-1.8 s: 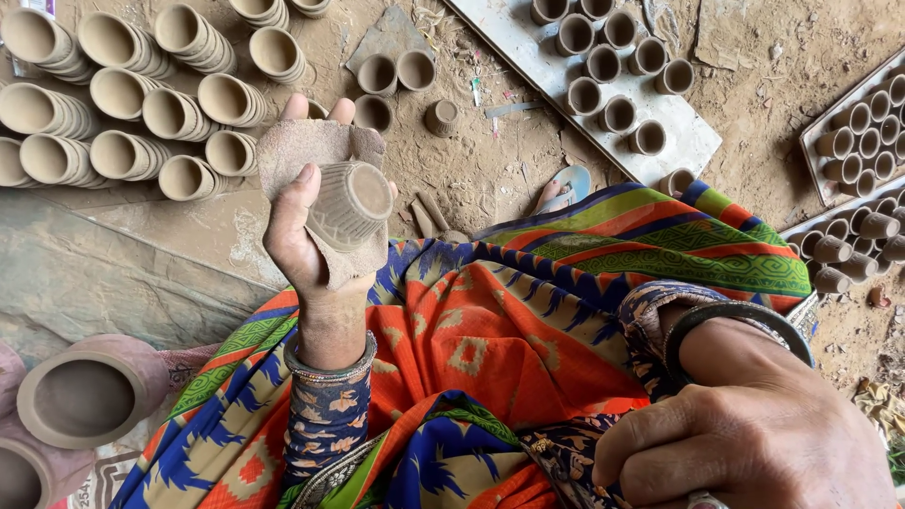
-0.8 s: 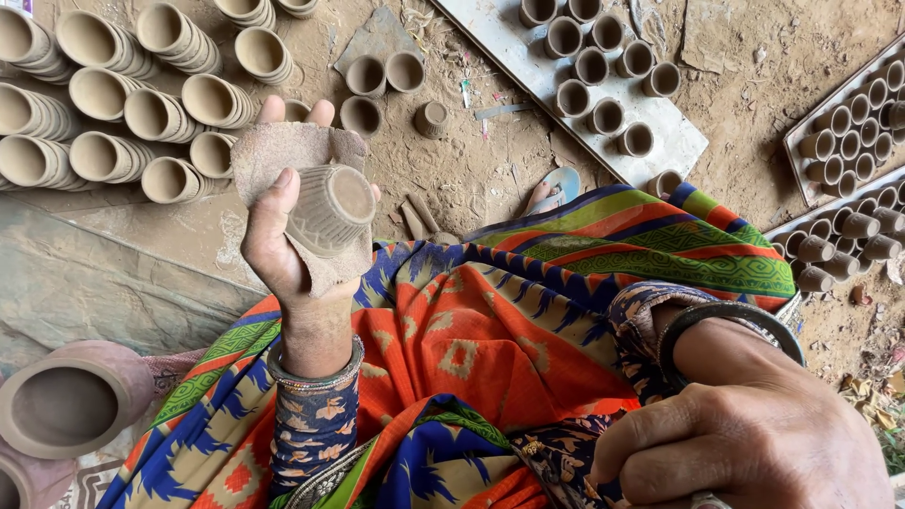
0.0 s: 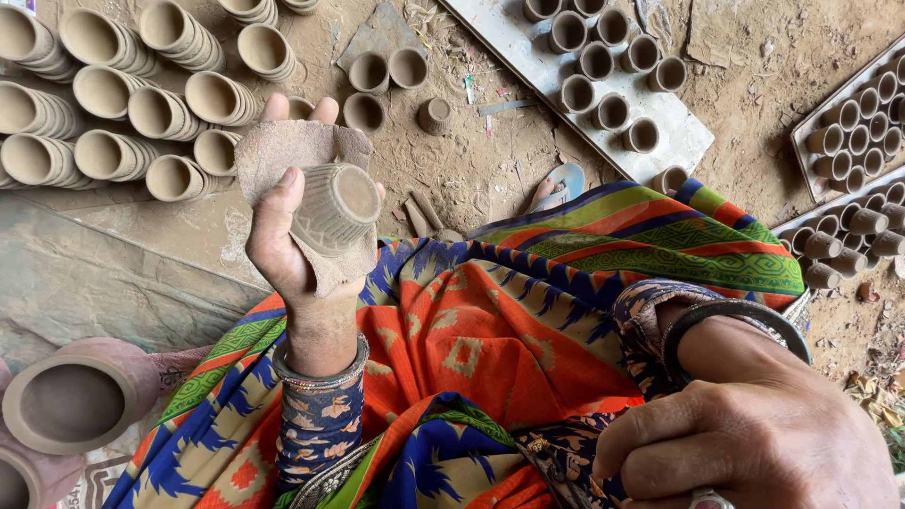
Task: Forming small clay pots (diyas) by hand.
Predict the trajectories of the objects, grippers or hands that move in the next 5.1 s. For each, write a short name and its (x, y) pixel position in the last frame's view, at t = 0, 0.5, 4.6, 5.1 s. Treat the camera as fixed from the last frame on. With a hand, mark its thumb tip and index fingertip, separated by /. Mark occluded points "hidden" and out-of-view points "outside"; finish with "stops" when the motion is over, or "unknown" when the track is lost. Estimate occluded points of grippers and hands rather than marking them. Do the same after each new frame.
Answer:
right hand: (770, 455)/outside (731, 497)/outside unknown

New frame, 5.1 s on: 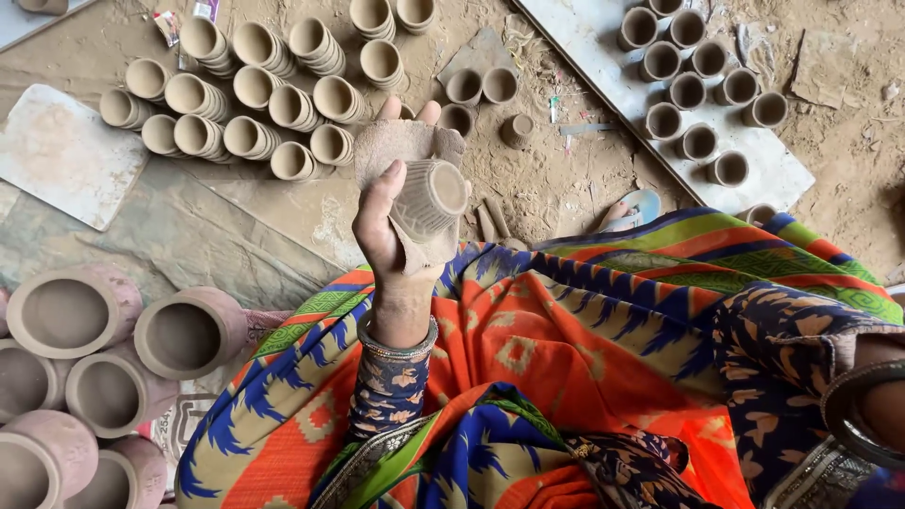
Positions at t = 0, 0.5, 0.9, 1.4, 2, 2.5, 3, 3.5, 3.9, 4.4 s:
small ribbed clay cup: (430, 197) (426, 199) (438, 194) (471, 209) (475, 199) (473, 213) stops
piece of brown sandpaper: (403, 153) (401, 156) (418, 158) (461, 180) (458, 175) (451, 181) (456, 181) (439, 186) stops
left hand: (393, 165)/(392, 100) (389, 167)/(388, 106) (407, 163)/(410, 113) (440, 169)/(473, 145) (445, 191)/(445, 137) (451, 194)/(453, 145) (463, 185)/(450, 143) (444, 193)/(435, 153) stops

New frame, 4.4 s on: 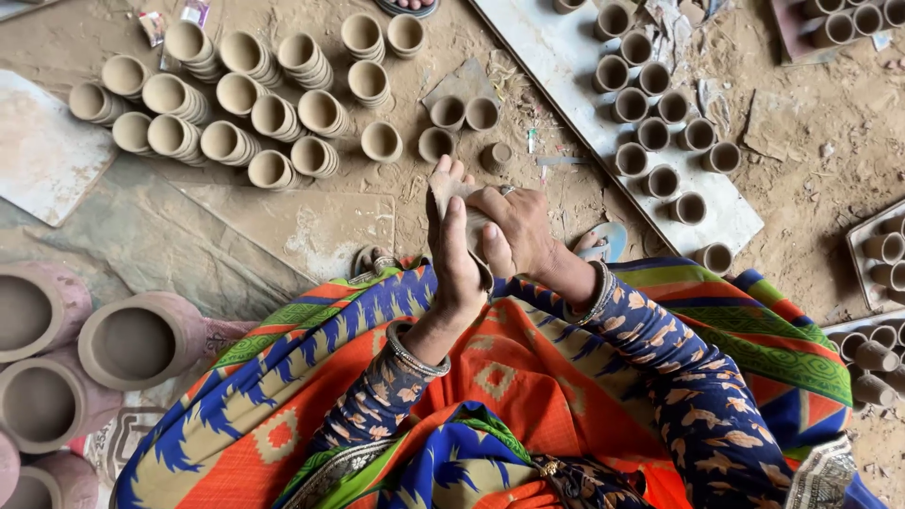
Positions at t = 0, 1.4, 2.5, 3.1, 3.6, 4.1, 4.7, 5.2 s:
left hand: (453, 208)/(448, 162) (450, 197)/(446, 153) (447, 203)/(439, 156) (446, 203)/(437, 156) (454, 202)/(445, 157) (493, 233)/(492, 190) (513, 251)/(517, 207) (452, 194)/(446, 151)
right hand: (481, 228)/(469, 204) (477, 219)/(464, 197) (476, 227)/(463, 201) (478, 230)/(464, 201) (473, 221)/(461, 206) (465, 217)/(466, 209) (460, 218)/(463, 217) (446, 222)/(451, 203)

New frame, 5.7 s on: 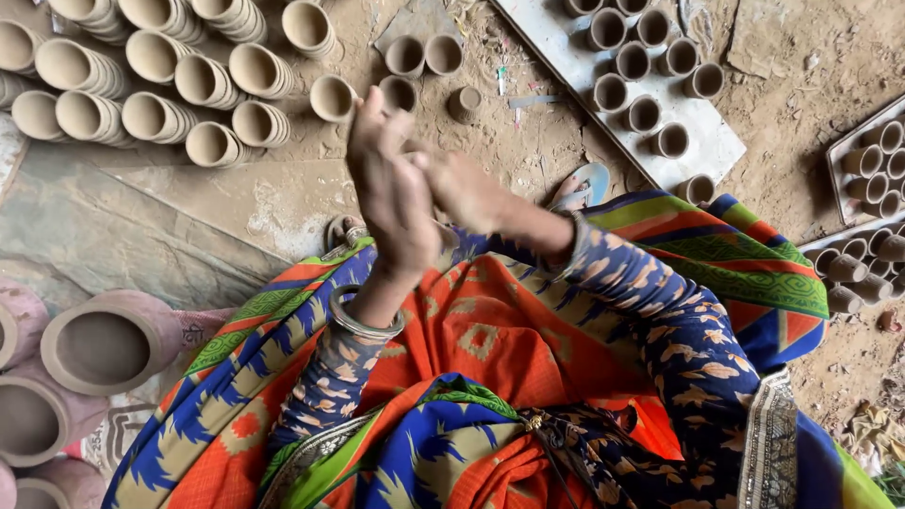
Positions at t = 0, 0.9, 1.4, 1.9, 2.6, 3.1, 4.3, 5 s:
small ribbed clay cup: hidden (450, 155) (455, 146) (440, 140) (447, 132) (460, 161) (445, 149) (455, 138)
piece of brown sandpaper: hidden (322, 107) hidden hidden (452, 163) hidden hidden (338, 169)
left hand: (376, 148)/(395, 114) (322, 139)/(304, 87) (436, 165)/(459, 177) (458, 181)/(444, 143) (461, 169)/(451, 133) (450, 187)/(454, 165) (453, 175)/(456, 162) (306, 168)/(313, 133)
right hand: (424, 189)/(403, 160) (462, 115)/(434, 142) (471, 121)/(438, 121) (444, 119)/(433, 121) (467, 96)/(437, 110) (456, 125)/(443, 140) (447, 100)/(432, 132) (454, 86)/(414, 128)

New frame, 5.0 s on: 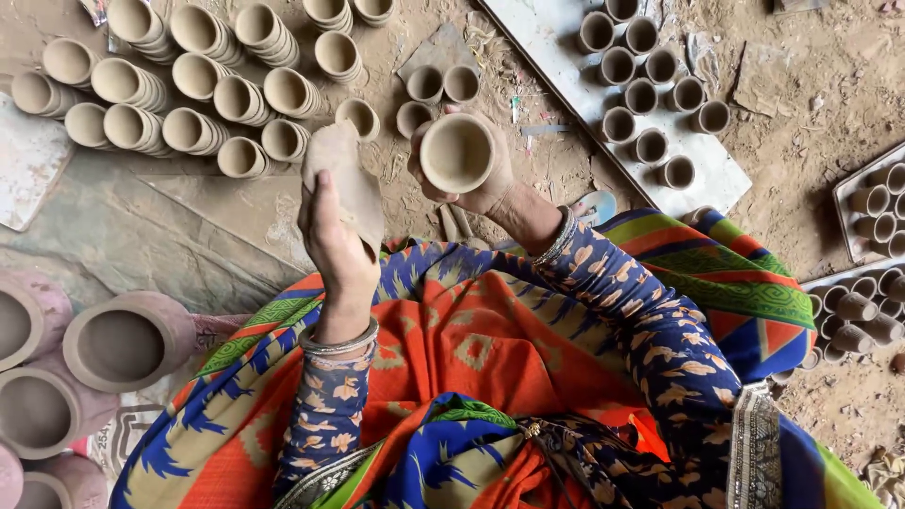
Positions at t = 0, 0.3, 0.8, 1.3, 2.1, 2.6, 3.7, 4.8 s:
small ribbed clay cup: (458, 153) (420, 131) (402, 135) (405, 163) (405, 163) (409, 140) (404, 167) (407, 152)
piece of brown sandpaper: (348, 181) (348, 183) (372, 181) (380, 155) (374, 160) (345, 138) (362, 149) (349, 168)
left hand: (319, 179)/(326, 148) (322, 177)/(327, 147) (351, 174)/(361, 145) (389, 164)/(364, 117) (380, 174)/(366, 134) (343, 186)/(335, 124) (374, 166)/(339, 121) (317, 163)/(326, 104)
right hand: (457, 105)/(420, 143) (463, 93)/(406, 91) (439, 125)/(417, 130) (406, 190)/(398, 188) (412, 193)/(408, 192) (437, 153)/(420, 139) (415, 196)/(409, 184) (432, 168)/(405, 141)

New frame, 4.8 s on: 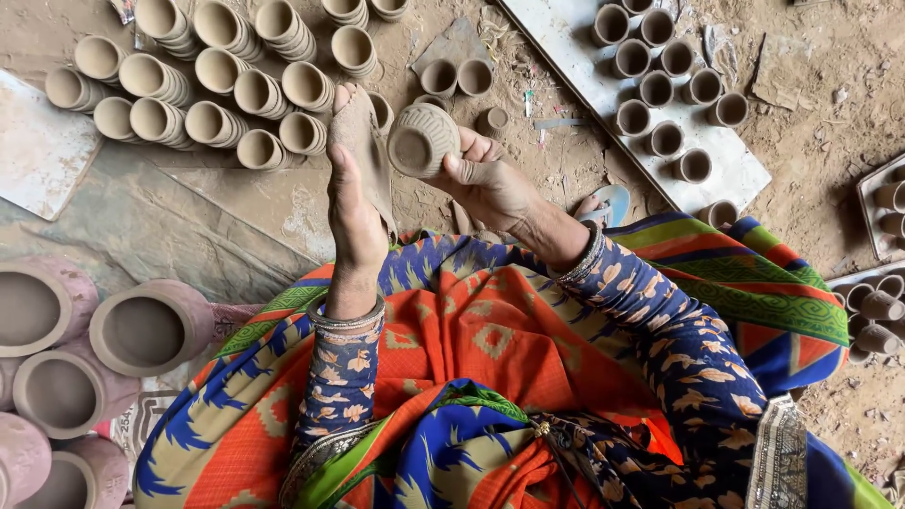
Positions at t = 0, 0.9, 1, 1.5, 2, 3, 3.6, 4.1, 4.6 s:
small ribbed clay cup: (423, 140) (430, 142) (426, 149) (420, 156) (427, 143) (400, 181) (416, 149) (434, 139) (412, 171)
piece of brown sandpaper: (365, 156) (377, 152) (378, 152) (385, 150) (387, 146) (390, 139) (355, 143) (425, 165) hidden
left hand: (333, 149)/(343, 89) (419, 171)/(373, 117) (404, 159)/(364, 105) (353, 150)/(370, 91) (424, 179)/(387, 116) (343, 148)/(358, 107) (353, 169)/(344, 107) (431, 171)/(395, 119) (382, 157)/(347, 105)
right hand: (448, 156)/(421, 129) (432, 178)/(423, 164) (430, 184)/(423, 171) (438, 186)/(425, 165) (434, 179)/(428, 165) (416, 213)/(411, 202) (431, 183)/(420, 156) (434, 174)/(432, 171) (420, 200)/(414, 193)

